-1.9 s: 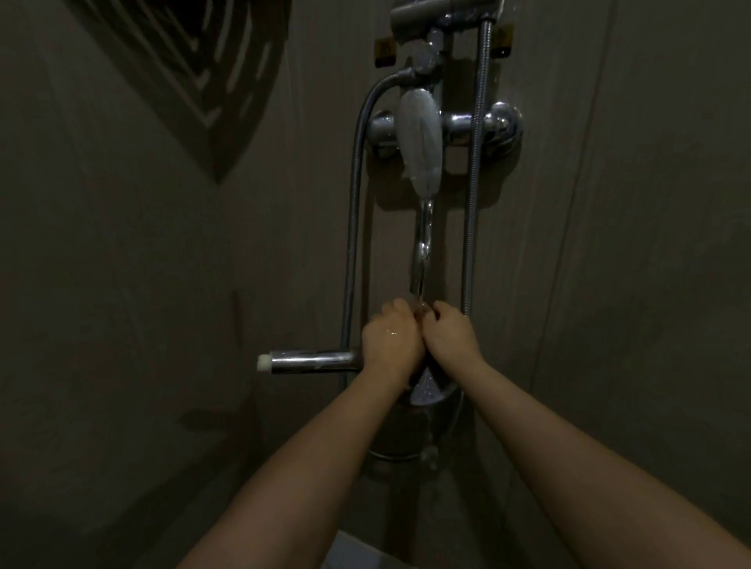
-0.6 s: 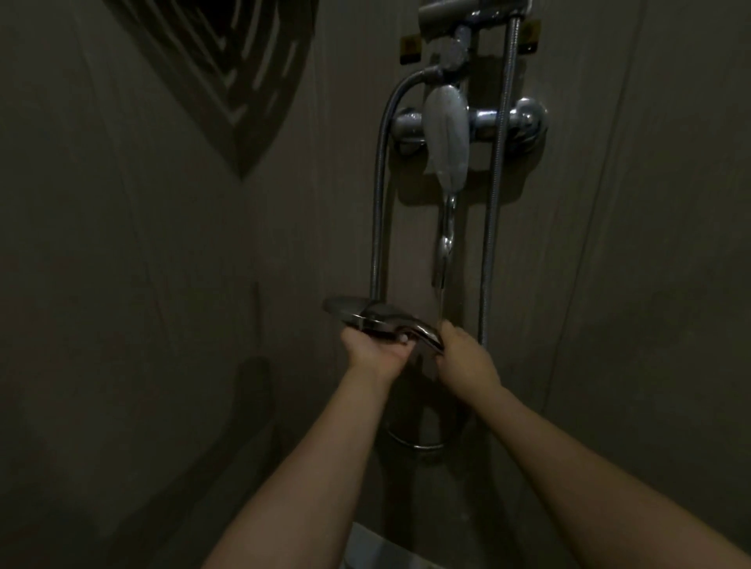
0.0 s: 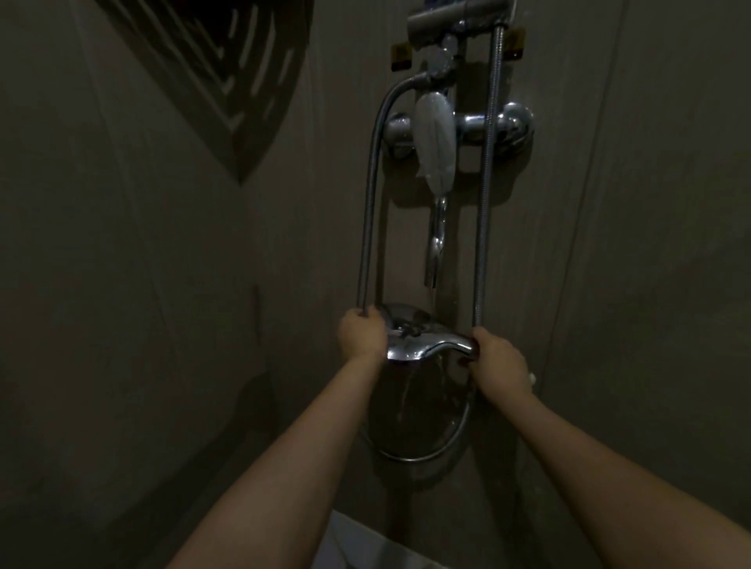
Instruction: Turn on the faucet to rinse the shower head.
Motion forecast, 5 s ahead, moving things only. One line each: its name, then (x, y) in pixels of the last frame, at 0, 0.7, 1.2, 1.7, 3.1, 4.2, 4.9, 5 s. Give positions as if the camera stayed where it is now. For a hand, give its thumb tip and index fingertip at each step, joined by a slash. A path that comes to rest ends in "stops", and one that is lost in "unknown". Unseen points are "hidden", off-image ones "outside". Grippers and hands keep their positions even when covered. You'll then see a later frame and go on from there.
chrome handheld shower head: (417, 339) (438, 352) (394, 315) (355, 308) (315, 331) (349, 282) (340, 294) (344, 284)
left hand: (372, 305)/(372, 317) (448, 364)/(439, 336) (382, 312)/(387, 312) (376, 311)/(382, 307) (334, 318)/(342, 318) (366, 304)/(372, 301) (263, 258)/(323, 260) (254, 263)/(303, 264)
right hand: (464, 354)/(468, 342) (452, 368)/(458, 358) (427, 326)/(448, 363) (438, 365)/(451, 347) (464, 265)/(445, 287) (380, 368)/(385, 362) (383, 369)/(390, 368) (386, 353)/(404, 345)

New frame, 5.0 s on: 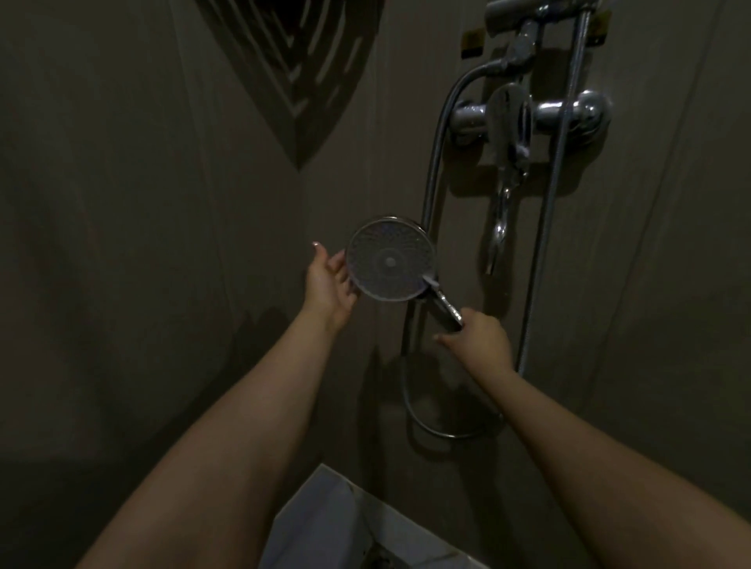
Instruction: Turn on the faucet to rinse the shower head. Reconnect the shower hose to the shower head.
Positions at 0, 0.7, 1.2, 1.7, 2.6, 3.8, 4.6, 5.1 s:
chrome handheld shower head: (399, 269) (398, 274) (422, 263) (407, 273) (393, 267) outside outside outside
flexible metal shower hose: (451, 435) (451, 435) (451, 435) (451, 435) (451, 435) (550, 307) (570, 291) (671, 145)
left hand: (318, 242)/(361, 247) (377, 269)/(375, 258) (401, 251)/(393, 239) (384, 260)/(376, 250) (397, 319)/(396, 310) outside outside outside
right hand: (437, 338)/(455, 332) (443, 343)/(455, 327) (436, 337)/(442, 316) (428, 347)/(434, 327) (401, 345)/(403, 325) outside/(565, 10) outside outside

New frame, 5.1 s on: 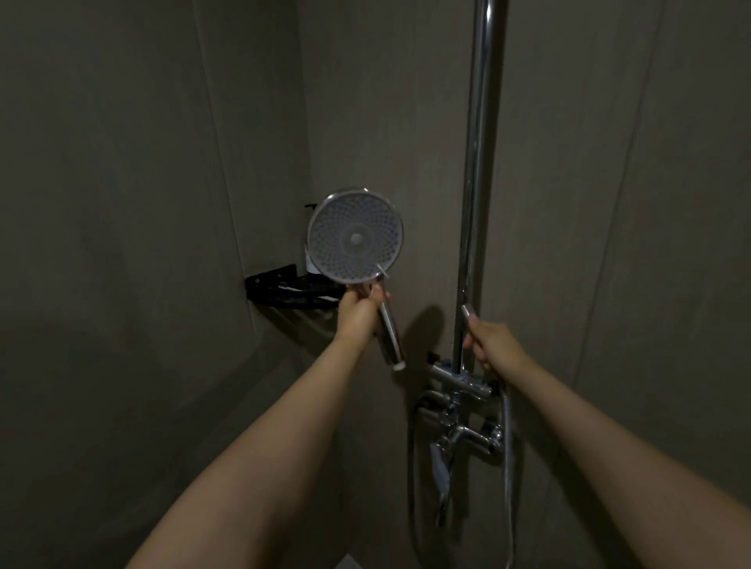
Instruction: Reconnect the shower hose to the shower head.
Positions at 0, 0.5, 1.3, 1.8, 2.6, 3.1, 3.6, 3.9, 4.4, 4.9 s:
chrome handheld shower head: (360, 253) (290, 236) (238, 253) (219, 271) (206, 302) (189, 309) (192, 309) (198, 309) (201, 314) (196, 323)
flexible metal shower hose: (510, 528) (460, 510) (402, 411) (390, 440) (412, 484) (404, 482) (414, 488) (408, 495) (408, 493) (418, 411)
left hand: (379, 289)/(384, 287) (322, 266)/(325, 261) (277, 272)/(282, 274) (262, 284)/(268, 286) (255, 308)/(269, 312) (244, 312)/(253, 320) (244, 313)/(254, 318) (251, 316)/(258, 321) (253, 321)/(260, 329) (249, 326)/(259, 331)
right hand: (469, 314)/(465, 344) (399, 332)/(407, 361) (356, 345)/(363, 368) (338, 364)/(345, 369) (364, 354)/(365, 379) (339, 380)/(351, 376) (345, 368)/(347, 381) (361, 359)/(357, 394) (354, 365)/(352, 400) (335, 386)/(344, 383)

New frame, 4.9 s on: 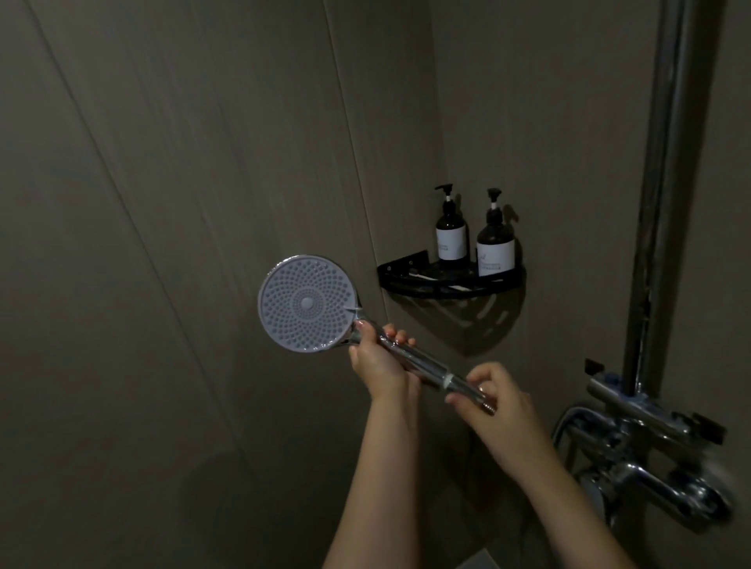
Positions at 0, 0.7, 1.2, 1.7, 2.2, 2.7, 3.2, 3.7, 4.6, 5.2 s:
chrome handheld shower head: (323, 312) (320, 316) (316, 322) (317, 327) (317, 325) (334, 312) (311, 335) (335, 323) (377, 341) (416, 384)
flexible metal shower hose: (556, 440) (538, 541) (536, 545) (525, 539) (516, 543) (503, 537) (500, 542) (540, 558) outside outside
left hand: (367, 318)/(378, 322) (364, 322)/(375, 326) (359, 326)/(368, 329) (359, 329)/(368, 331) (359, 330)/(369, 335) (375, 325)/(381, 334) (369, 335)/(370, 356) (393, 332)/(386, 350) (430, 362)/(423, 377) (461, 402)/(460, 415)
right hand: (447, 392)/(458, 390) (457, 381)/(455, 384) (457, 376)/(455, 399) (456, 378)/(454, 401) (455, 378)/(445, 407) (421, 440)/(441, 429) (410, 454)/(425, 441) (424, 425)/(433, 412) (426, 469)/(432, 455) (614, 444)/(597, 444)

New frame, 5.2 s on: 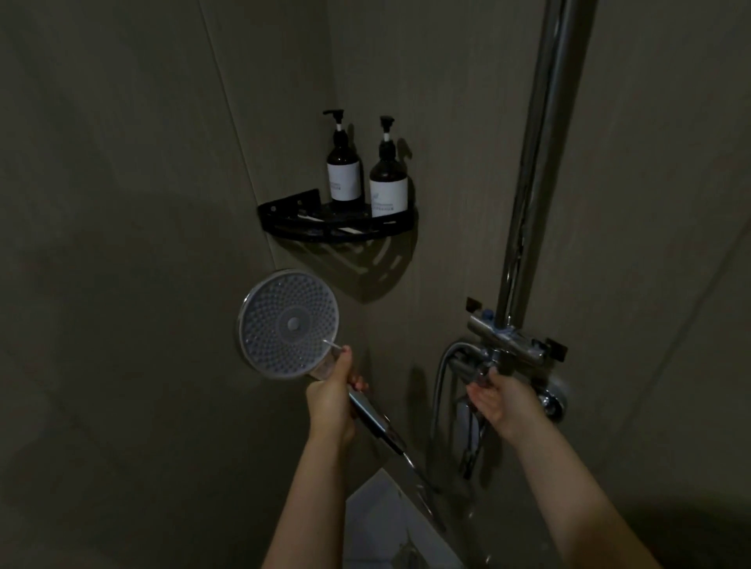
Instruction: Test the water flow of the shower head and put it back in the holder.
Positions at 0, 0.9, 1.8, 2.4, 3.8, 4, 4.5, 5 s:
chrome handheld shower head: (302, 338) (293, 333) (303, 340) (308, 326) (327, 320) (326, 320) (338, 323) (340, 323)
left hand: (351, 351)/(350, 365) (344, 351)/(339, 364) (358, 359)/(353, 372) (340, 369)/(333, 359) (332, 380)/(312, 362) (331, 380)/(316, 369) (343, 380)/(329, 368) (345, 381)/(331, 366)
right hand: (486, 372)/(473, 373) (481, 366)/(475, 379) (492, 373)/(476, 372) (502, 414)/(490, 413) (464, 436)/(470, 444) stops

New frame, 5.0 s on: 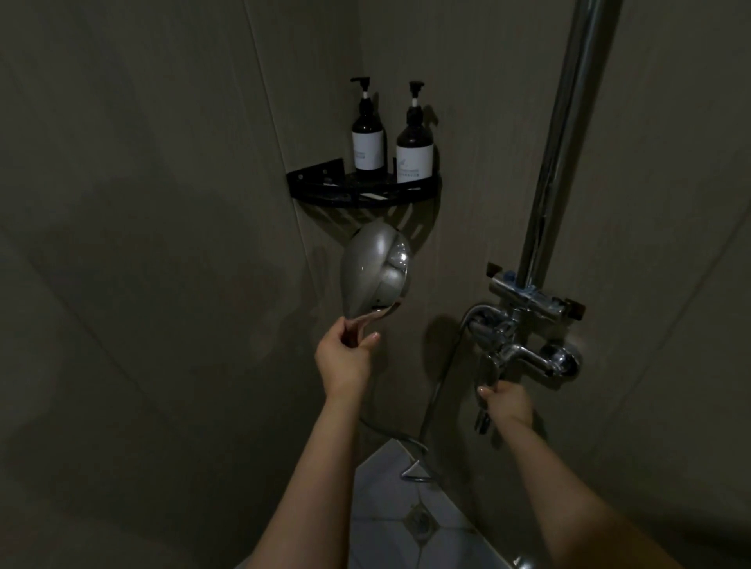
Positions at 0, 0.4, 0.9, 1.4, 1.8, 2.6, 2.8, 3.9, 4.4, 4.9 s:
chrome handheld shower head: (372, 279) (377, 281) (355, 285) (344, 285) (354, 286) (367, 277) (362, 266) (358, 262) (400, 265) (525, 249)
chrome faucet lever: (489, 375) (489, 376) (496, 351) hidden hidden hidden (496, 350) (496, 364) (496, 364) hidden
left hand: (376, 332)/(363, 319) (382, 334)/(369, 326) (364, 333)/(357, 320) (349, 343)/(343, 323) (358, 346)/(354, 329) (370, 332)/(363, 313) (364, 321)/(349, 299) (359, 306)/(356, 301) (405, 309)/(407, 291) (525, 291)/(543, 289)
right hand: (481, 390)/(487, 401) (480, 390)/(486, 399) (502, 344)/(506, 344) (461, 271)/(445, 270) (471, 293)/(454, 294) (495, 330)/(470, 329) (501, 346)/(495, 350) (421, 353)/(420, 346) (395, 344)/(390, 327) (477, 341)/(495, 352)

